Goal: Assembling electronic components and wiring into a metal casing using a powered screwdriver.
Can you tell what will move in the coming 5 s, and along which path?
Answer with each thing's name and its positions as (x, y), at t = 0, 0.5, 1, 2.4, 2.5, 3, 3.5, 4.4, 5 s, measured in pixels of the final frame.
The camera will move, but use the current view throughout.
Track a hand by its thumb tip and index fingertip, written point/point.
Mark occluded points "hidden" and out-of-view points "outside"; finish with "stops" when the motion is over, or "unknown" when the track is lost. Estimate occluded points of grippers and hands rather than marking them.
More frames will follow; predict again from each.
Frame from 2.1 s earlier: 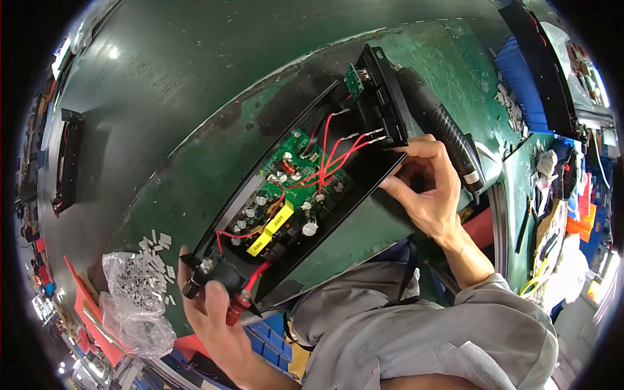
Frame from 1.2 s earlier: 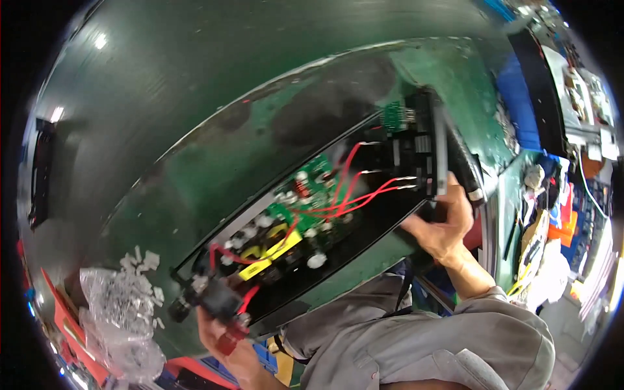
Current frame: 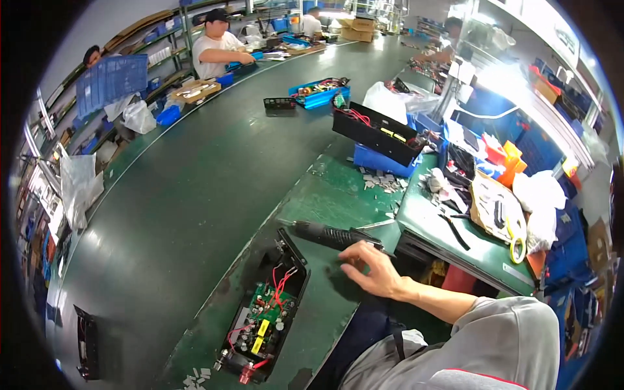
black metal casing with circuit board: (265, 312) (265, 312) (265, 312) (265, 312) (265, 312) (271, 313) (274, 308) (264, 303) (258, 280)
metal tweezers: (374, 225) (371, 220) (325, 345) outside hidden hidden hidden hidden hidden
left hand: outside outside (325, 347)/(301, 329) outside outside outside outside (276, 377)/(270, 374) (273, 366)/(262, 369)
right hand: (344, 268)/(342, 256) (380, 218)/(379, 212) (341, 327)/(333, 323) (307, 338)/(303, 331) (304, 344)/(299, 338) (304, 348)/(302, 340) (300, 343)/(298, 334) (303, 343)/(300, 332) (283, 349)/(276, 340)

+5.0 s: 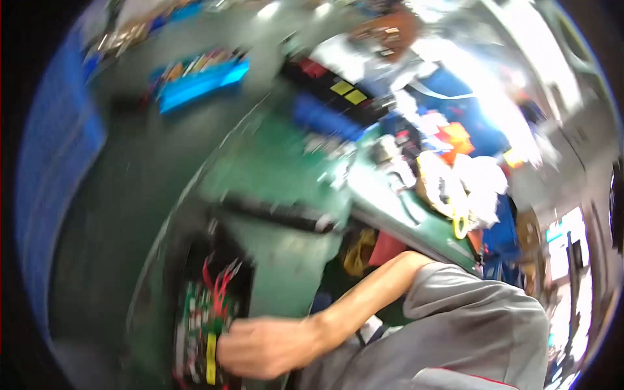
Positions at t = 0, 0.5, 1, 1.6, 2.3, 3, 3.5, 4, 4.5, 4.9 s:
black metal casing with circuit board: (210, 314) (248, 334) stops
blue metal casing with circuit board: (200, 80) (200, 80) (200, 80) (200, 80) (174, 113) (276, 153) (266, 157) stops
left hand: (243, 386)/outside outside (227, 388)/outside (234, 383)/outside (232, 383)/outside (222, 379)/outside outside unknown
right hand: (249, 367)/(238, 359) (236, 370)/(227, 365) (295, 225)/(301, 190) (204, 124)/(204, 114) (177, 139)/(176, 132) (271, 194)/(261, 172) (280, 323)/(262, 302) (264, 309)/(252, 294) (262, 321)/(254, 309) (270, 329)/(258, 318)

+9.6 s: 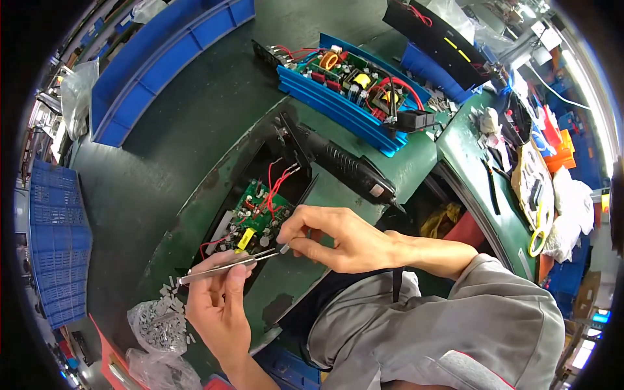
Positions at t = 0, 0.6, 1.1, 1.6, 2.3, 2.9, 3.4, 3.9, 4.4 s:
black electric screwdriver: (349, 168) (347, 165) (381, 219) (339, 301) (340, 302) (330, 299) (327, 294) (341, 301) (341, 308)
metal tweezers: (229, 266) (236, 286) (245, 283) (240, 284) (244, 285) hidden hidden (272, 279) (267, 277)
small metal clamp plate: (284, 249) (256, 252) (259, 250) hidden hidden hidden hidden hidden hidden
left hand: (233, 266)/(223, 253) (233, 286)/(229, 283) (244, 281)/(239, 273) (241, 279)/(239, 277) (243, 282)/(240, 279) (248, 278)/(243, 276) (254, 279)/(246, 270) (265, 275)/(257, 264) (262, 277)/(257, 264)
right hand: (295, 247)/(282, 244) (367, 186)/(366, 166) (392, 261)/(394, 235) (363, 300)/(353, 297) (360, 288)/(349, 310) (348, 300)/(337, 305) (347, 319)/(338, 307) (354, 325)/(350, 312) (363, 290)/(351, 324)

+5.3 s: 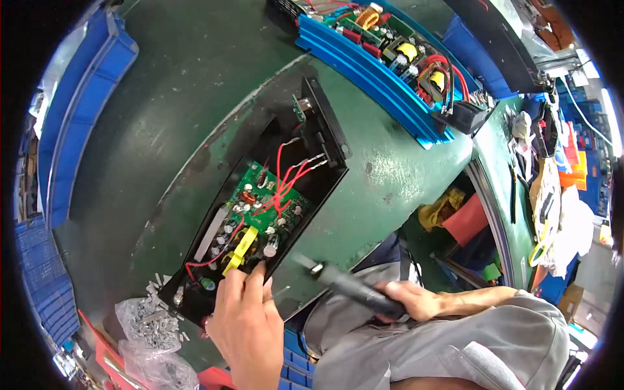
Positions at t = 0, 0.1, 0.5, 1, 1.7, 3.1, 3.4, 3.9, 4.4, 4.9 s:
black electric screwdriver: (359, 291) (393, 257) (411, 145) (385, 124) (385, 124) (385, 124) (385, 124) (385, 124) (391, 126) (401, 252)
metal tweezers: (279, 292) hidden hidden hidden hidden (256, 304) (251, 290) (258, 279) (276, 250) (276, 266)
small metal clamp plate: hidden hidden hidden hidden hidden (323, 242) (317, 246) (313, 253) (290, 219) hidden
left hand: (262, 286)/(258, 271) (271, 286)/(266, 272) (175, 341)/(171, 338) (178, 316)/(172, 310) (172, 332)/(166, 327) (252, 300)/(269, 283) (265, 290)/(249, 272) (274, 283)/(260, 268) (284, 254)/(272, 252) (288, 241)/(277, 234)
right hand: (385, 286)/(364, 301) (419, 270)/(391, 275) (425, 180)/(430, 143) (353, 219)/(347, 206) unknown

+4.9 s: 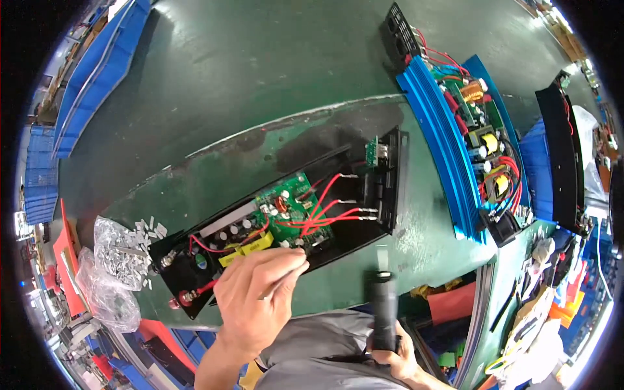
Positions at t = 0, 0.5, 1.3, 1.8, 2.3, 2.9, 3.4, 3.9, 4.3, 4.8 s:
black electric screwdriver: (384, 312) (358, 315) (355, 314) (356, 320) (354, 319) (430, 275) (422, 219) stops
metal tweezers: (278, 283) (276, 282) (277, 283) (313, 297) (314, 304) (198, 283) (147, 266) (151, 236) (182, 252) (266, 283)
left hand: (299, 265)/(294, 257) (300, 264)/(293, 253) (294, 272)/(290, 259) (292, 283)/(303, 251) (293, 284)/(304, 252) (280, 304)/(287, 287) (148, 264)/(138, 254) (151, 244)/(147, 239) (224, 337)/(215, 308) (277, 296)/(286, 282)
right hand: (369, 354)/(372, 328) (384, 335)/(364, 322) (374, 336)/(353, 328) (386, 329)/(355, 321) (379, 317)/(336, 328) (417, 318)/(423, 285) (412, 259)/(419, 241) (346, 286)/(349, 268) (257, 325)/(245, 308) (339, 268)/(335, 256)

